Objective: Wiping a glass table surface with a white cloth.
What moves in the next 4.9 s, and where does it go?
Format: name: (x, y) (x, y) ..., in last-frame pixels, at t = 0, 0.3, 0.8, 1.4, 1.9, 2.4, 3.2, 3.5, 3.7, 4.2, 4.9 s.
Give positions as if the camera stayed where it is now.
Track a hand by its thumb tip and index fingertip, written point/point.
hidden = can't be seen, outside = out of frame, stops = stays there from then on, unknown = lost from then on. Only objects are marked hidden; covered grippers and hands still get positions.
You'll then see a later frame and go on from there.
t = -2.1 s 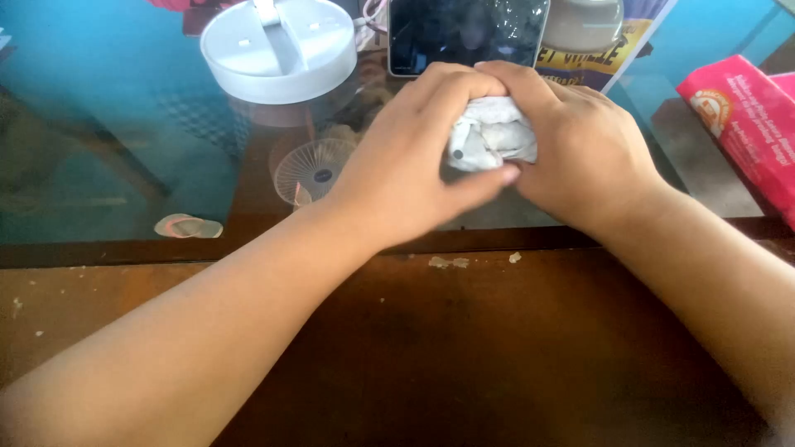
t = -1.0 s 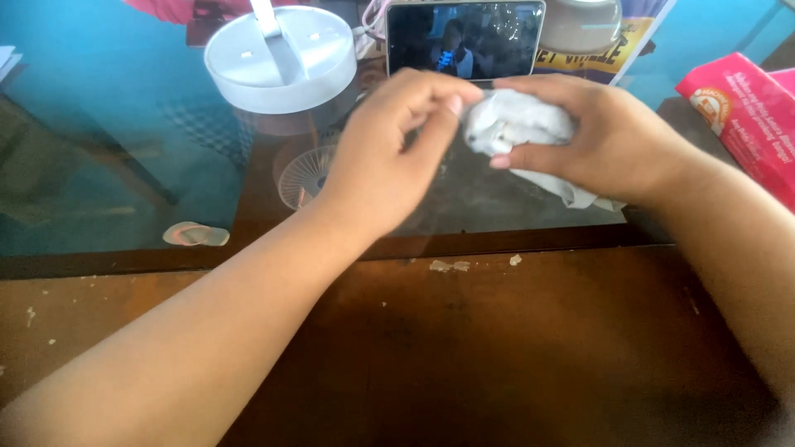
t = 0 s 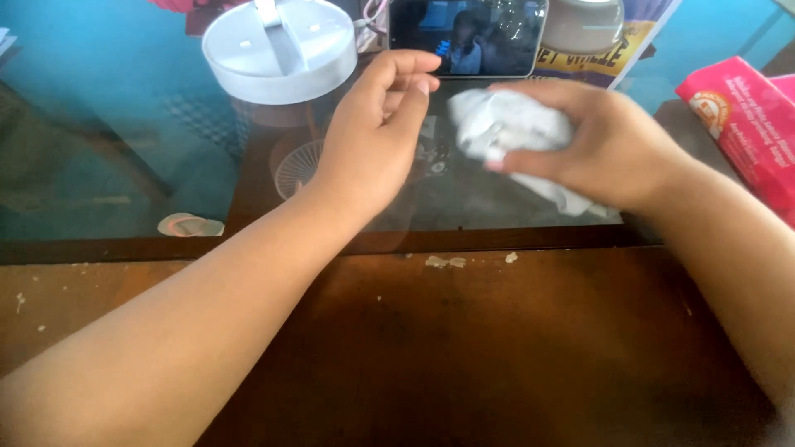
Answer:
white cloth with dark dots: (519, 132) (484, 158) (526, 122) (558, 102) (510, 133) (519, 139) (514, 130) (520, 129) (498, 165) (529, 135) (536, 144)
left hand: (426, 88)/(434, 65) (427, 79)/(443, 71) (427, 85)/(449, 86) (430, 88)/(450, 90) (453, 92)/(453, 85) (476, 108)/(455, 69) (504, 162)/(469, 82) (501, 170)/(463, 90) (478, 115)/(456, 72) (479, 121)/(460, 93) (480, 114)/(492, 106)
right hand: (497, 172)/(500, 101) (461, 198)/(453, 117) (498, 156)/(512, 96) (523, 127)/(547, 87) (479, 166)/(490, 103) (496, 174)/(503, 107) (495, 161)/(493, 103) (505, 164)/(502, 102) (479, 195)/(476, 139) (502, 173)/(501, 113) (512, 189)/(507, 141)

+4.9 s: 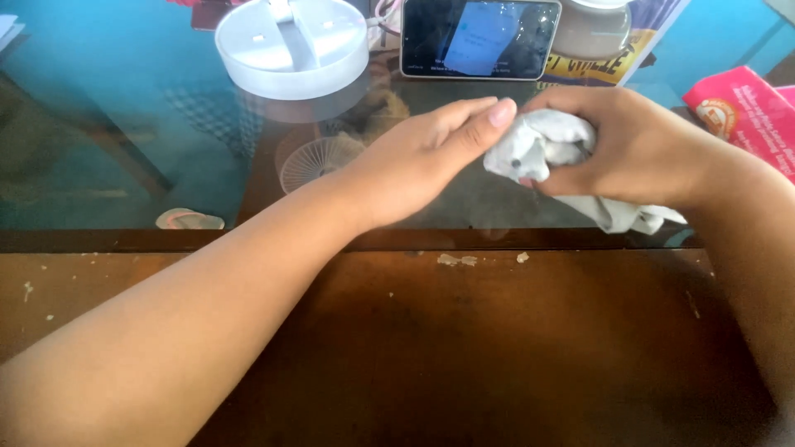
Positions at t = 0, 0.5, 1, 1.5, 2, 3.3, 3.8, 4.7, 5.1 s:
white cloth with dark dots: (549, 145) (530, 132) (528, 175) (531, 132) (526, 154) (564, 120) (528, 141) (524, 139) (515, 153)
left hand: (502, 113)/(507, 106) (504, 114)/(500, 97) (503, 117)/(520, 151) (494, 104)/(503, 101) (491, 105)/(505, 134) (508, 141)/(490, 121) (512, 139)/(481, 115) (506, 166)/(473, 125) (456, 151)/(451, 110)
right hand: (524, 189)/(519, 142) (499, 165)/(503, 110) (521, 224)/(502, 160) (509, 163)/(514, 115) (496, 184)/(494, 133) (525, 130)/(524, 96) (490, 164)/(491, 105) (520, 111)/(519, 82) (492, 151)/(497, 113)

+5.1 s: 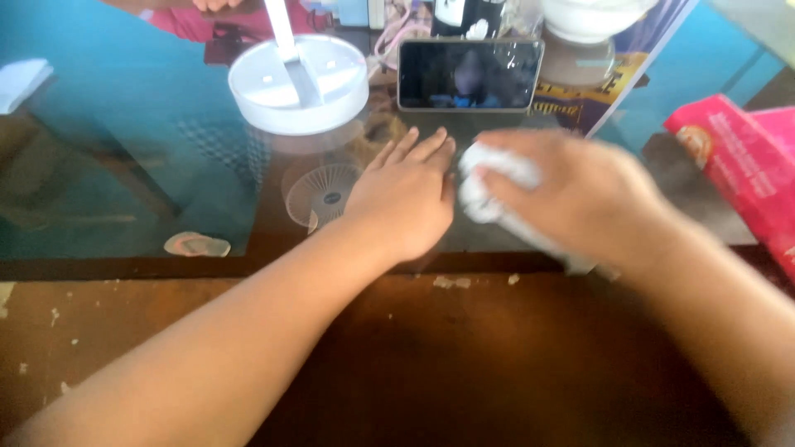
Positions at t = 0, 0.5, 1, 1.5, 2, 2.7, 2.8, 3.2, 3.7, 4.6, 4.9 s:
white cloth with dark dots: (503, 180) (579, 149) (520, 250) (503, 193) (500, 204) (556, 177) (547, 177) (468, 200) (471, 194) (503, 154) (502, 160)
left hand: (449, 177)/(446, 139) (460, 178)/(447, 141) (463, 189)/(452, 142) (452, 192)/(446, 148) (450, 169)/(436, 119) (445, 173)/(438, 127) (443, 167)/(437, 118) (404, 162)/(391, 130) (402, 160)/(399, 124) (409, 162)/(401, 124) (409, 161)/(399, 126)
right hand: (481, 179)/(486, 143) (571, 107)/(578, 104) (480, 310)/(509, 225) (494, 238)/(486, 162) (485, 247)/(468, 171) (523, 206)/(542, 148) (516, 199)/(533, 132) (439, 233)/(432, 159) (451, 224)/(442, 156) (472, 184)/(485, 114) (471, 178)/(509, 143)

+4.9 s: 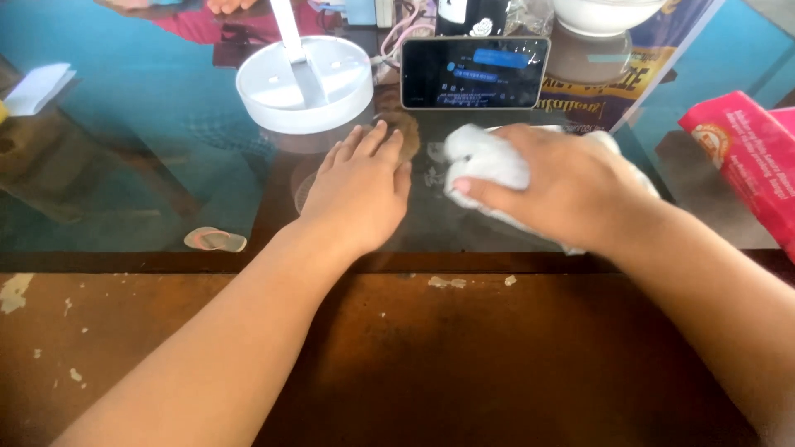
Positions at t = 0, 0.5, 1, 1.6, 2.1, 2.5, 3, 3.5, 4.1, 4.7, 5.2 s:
white cloth with dark dots: (497, 166) (522, 146) (464, 195) (446, 198) (509, 171) (483, 176) (459, 207) (512, 159) (537, 140) (524, 143) (450, 203)
left hand: (402, 168)/(394, 131) (405, 167)/(395, 133) (398, 177)/(394, 132) (400, 187)/(393, 131) (404, 169)/(394, 136) (402, 172)/(395, 137) (397, 181)/(395, 133) (404, 168)/(394, 136) (404, 168)/(394, 135) (405, 169)/(396, 135) (394, 189)/(397, 131)
right hand: (463, 187)/(506, 148) (478, 166)/(523, 129) (412, 227)/(442, 172) (404, 230)/(446, 182) (472, 189)/(530, 172) (433, 207)/(474, 157) (423, 236)/(450, 167) (481, 172)/(523, 138) (498, 151)/(544, 122) (488, 161)/(526, 127) (425, 235)/(436, 161)

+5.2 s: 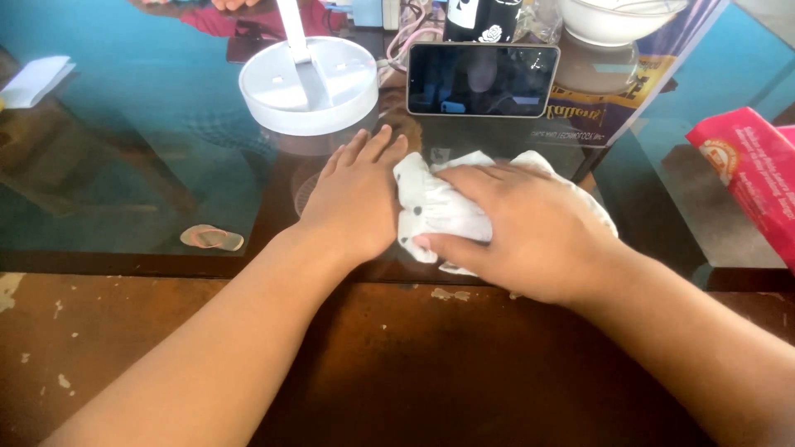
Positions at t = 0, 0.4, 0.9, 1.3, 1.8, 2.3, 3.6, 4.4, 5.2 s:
white cloth with dark dots: (453, 212) (521, 155) (463, 212) (514, 160) (474, 184) (491, 185) (491, 160) (485, 166) (513, 166)
left hand: (396, 195)/(400, 136) (407, 177)/(397, 141) (401, 193)/(399, 141) (406, 174)/(396, 138) (405, 176)/(395, 137) (407, 175)/(395, 139) (412, 178)/(413, 144) stops
right hand: (428, 245)/(440, 169) (488, 171)/(527, 138) (440, 249)/(449, 174) (479, 184)/(508, 148) (442, 212)/(469, 153) (463, 207)/(493, 153) (458, 183)/(482, 135) (455, 189)/(482, 137) (483, 195)/(508, 146)

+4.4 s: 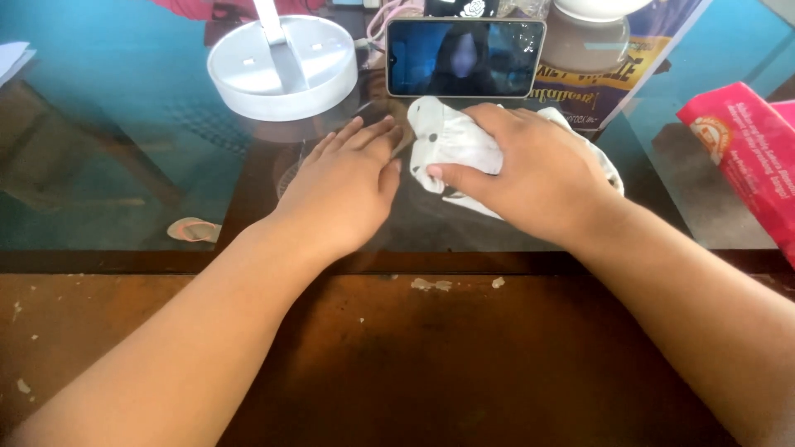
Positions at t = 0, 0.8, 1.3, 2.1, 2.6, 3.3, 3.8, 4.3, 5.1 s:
white cloth with dark dots: (467, 149) (496, 149) (475, 160) (506, 141) (489, 155) (450, 182) (494, 148) (499, 134) (508, 158)
right hand: (435, 174)/(463, 119) (465, 179)/(491, 129) (439, 202)/(466, 138) (472, 165)/(505, 130) (448, 199)/(476, 150) (412, 225)/(441, 164) (460, 172)/(531, 143) (460, 159)/(514, 126) (478, 179)/(561, 173)

